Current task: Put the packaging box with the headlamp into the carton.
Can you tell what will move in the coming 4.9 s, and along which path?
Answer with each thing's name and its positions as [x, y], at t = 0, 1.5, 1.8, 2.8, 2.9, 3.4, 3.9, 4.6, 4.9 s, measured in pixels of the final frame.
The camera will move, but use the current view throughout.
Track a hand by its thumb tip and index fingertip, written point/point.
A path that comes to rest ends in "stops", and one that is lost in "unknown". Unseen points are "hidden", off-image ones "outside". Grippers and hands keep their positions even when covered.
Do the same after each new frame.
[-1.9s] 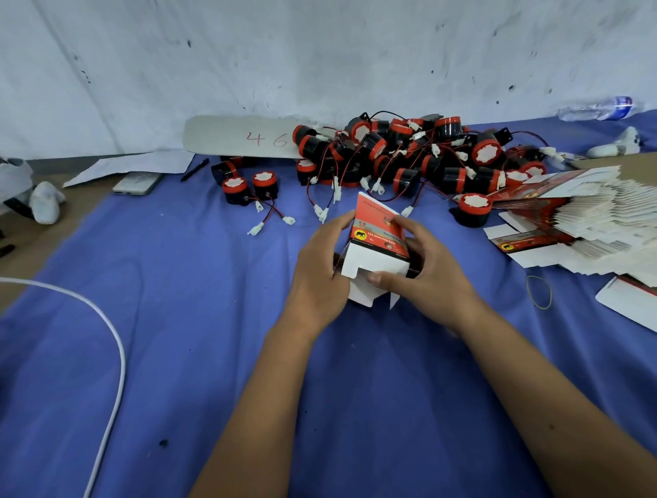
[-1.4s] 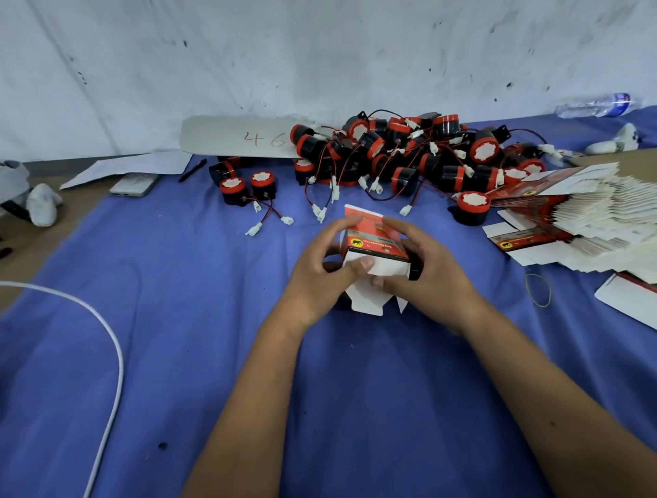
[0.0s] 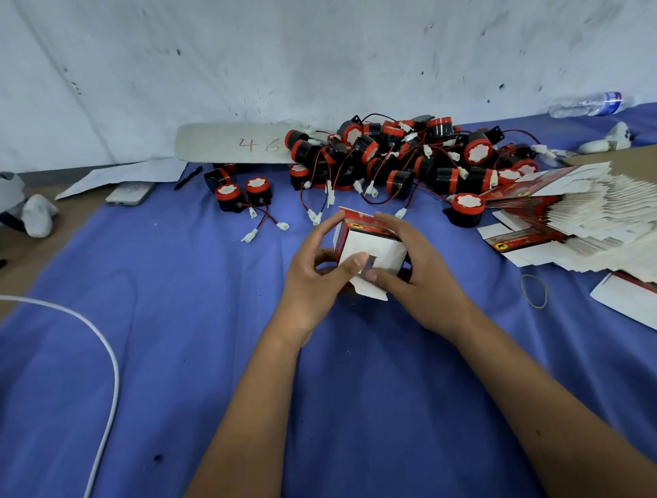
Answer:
red and white packaging box: [370, 253] [370, 237] [379, 235] [388, 229] [387, 230] [397, 243] [394, 231] [365, 254] [360, 251]
black and red headlamp: [465, 209] [465, 209] [465, 209] [465, 209] [465, 209] [465, 209] [465, 209] [467, 204] [435, 223]
left hand: [363, 252]/[345, 213] [346, 232]/[348, 215] [361, 238]/[344, 209] [371, 245]/[370, 218] [369, 247]/[368, 219] [385, 249]/[393, 214] [352, 246]/[358, 232] [335, 232]/[330, 235] [342, 258]/[331, 241]
right hand: [368, 266]/[377, 218] [374, 249]/[390, 253] [381, 244]/[418, 224] [391, 243]/[405, 220] [392, 243]/[406, 220] [400, 247]/[410, 230] [374, 261]/[398, 215] [459, 227]/[447, 194] [450, 234]/[421, 204]

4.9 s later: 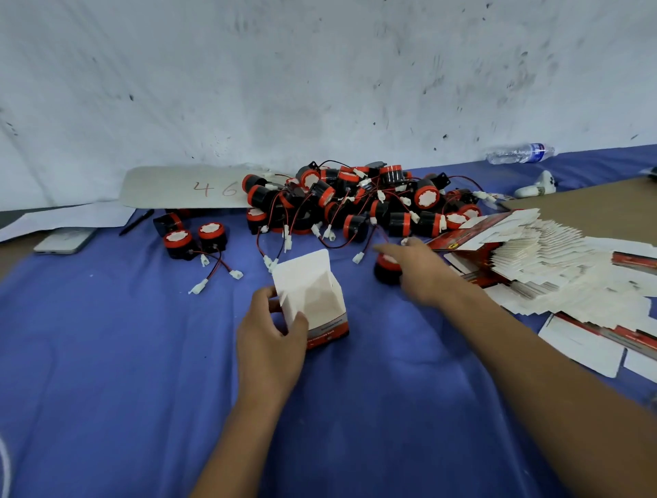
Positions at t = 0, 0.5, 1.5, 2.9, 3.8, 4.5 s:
red and white packaging box: [314, 303] [294, 308] [299, 323] [304, 318] [300, 307] [303, 300]
black and red headlamp: [390, 268] [354, 284] [296, 312] [296, 323] hidden hidden
left hand: [295, 311]/[283, 293] [260, 307]/[266, 305] [271, 295]/[290, 315] [302, 315]/[296, 304] [294, 323]/[300, 313] [291, 321]/[302, 315]
right hand: [405, 279]/[376, 249] [337, 299]/[359, 272] [290, 329]/[309, 294] [316, 295]/[308, 291] [307, 303]/[302, 310] [289, 306]/[294, 313]

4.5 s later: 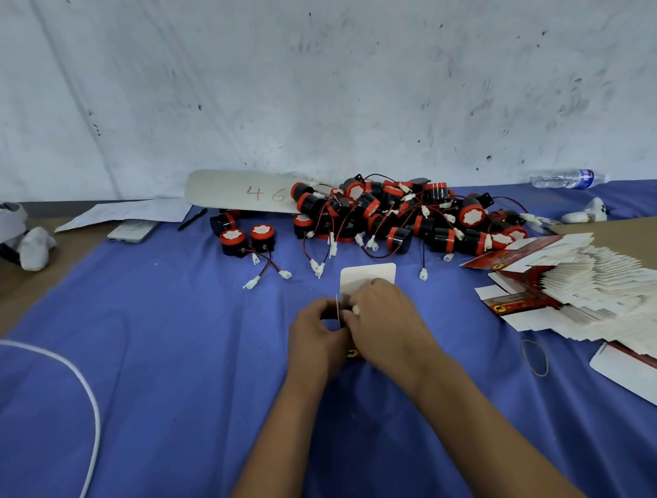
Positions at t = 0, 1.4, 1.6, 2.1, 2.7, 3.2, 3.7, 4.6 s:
red and white packaging box: [354, 303] [359, 296] [358, 298] [360, 311] [365, 320] [367, 322] [383, 332] [378, 339]
left hand: [341, 322]/[354, 317] [351, 320]/[355, 314] [345, 329]/[353, 321] [349, 323]/[351, 324] [360, 324]/[363, 313] [355, 324]/[368, 322] [360, 313]/[369, 315] [348, 332]/[364, 316]
right hand: [343, 307]/[346, 315] [360, 303]/[354, 297] [351, 303]/[354, 308] [340, 301]/[353, 333] [360, 316]/[352, 323] [359, 330]/[363, 338] [395, 278]/[384, 290] [389, 330]/[380, 321]

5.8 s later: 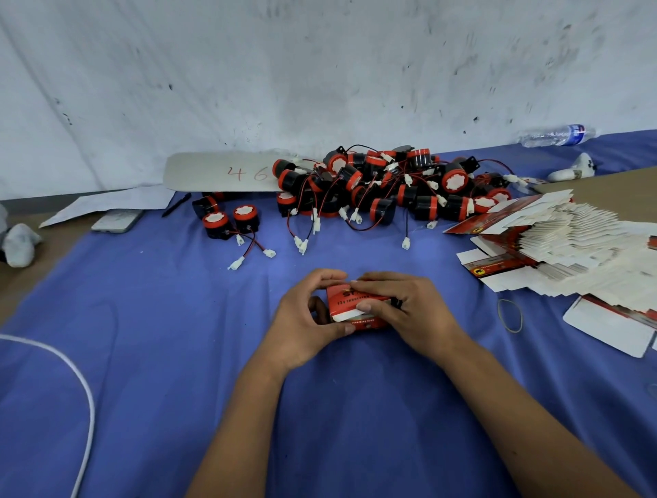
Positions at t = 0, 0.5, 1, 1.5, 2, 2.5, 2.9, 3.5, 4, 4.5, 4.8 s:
left hand: [355, 327]/[347, 279] [357, 325]/[351, 283] [358, 320]/[349, 279] [356, 318]/[349, 279] [343, 307]/[341, 299] [334, 301]/[345, 293] [334, 301]/[342, 296] [347, 308]/[345, 307] [363, 321]/[353, 312] unknown
right hand: [361, 301]/[354, 283] [356, 307]/[352, 282] [357, 301]/[346, 282] [353, 305]/[350, 294] [364, 303]/[360, 293] [361, 300]/[364, 297] [357, 302]/[354, 297] [375, 314]/[362, 297] [373, 316]/[380, 309] unknown

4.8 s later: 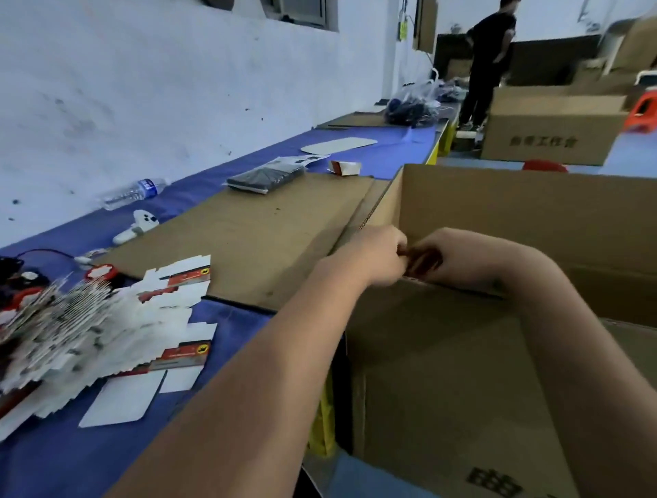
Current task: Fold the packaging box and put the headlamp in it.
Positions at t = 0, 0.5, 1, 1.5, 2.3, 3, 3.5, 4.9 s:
red and white packaging box: [26, 313] [26, 313] [17, 323] [10, 331] outside outside outside outside
left hand: [406, 255]/[400, 265] [322, 252]/[326, 268] [6, 347]/outside outside/[16, 350] outside unknown
right hand: [417, 276]/[405, 276] [392, 238]/[390, 241] [95, 320]/[89, 327] [29, 337]/[35, 340] outside outside outside outside

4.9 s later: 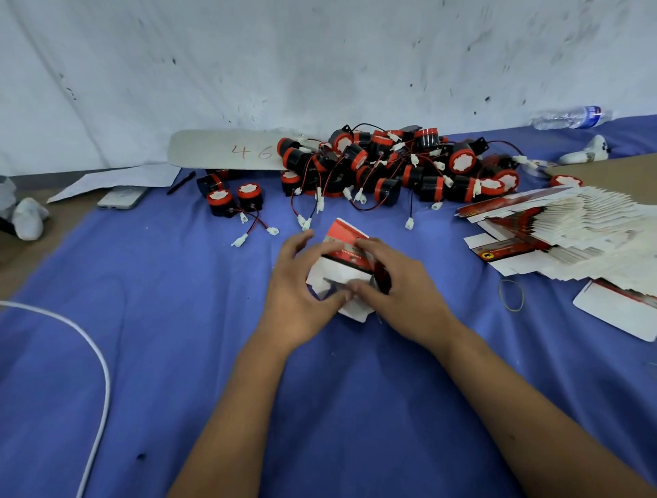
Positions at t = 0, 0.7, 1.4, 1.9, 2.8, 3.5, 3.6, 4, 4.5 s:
red and white packaging box: [345, 269] [354, 267] [346, 271] [333, 267] [352, 264] [351, 250] [350, 250] [341, 251] [350, 250]
left hand: [347, 286]/[343, 244] [336, 285]/[343, 227] [326, 241]/[334, 237] [326, 251]/[331, 237] [345, 261]/[338, 224] [326, 249]/[324, 222] [323, 253]/[324, 222] [323, 259]/[321, 236] [337, 262]/[336, 239]
right hand: [352, 282]/[354, 244] [344, 283]/[355, 234] [380, 249]/[363, 232] [356, 286]/[355, 234] [359, 283]/[361, 232] [357, 269]/[374, 215] [356, 270]/[374, 215] [371, 251]/[369, 219] [375, 255]/[382, 243]

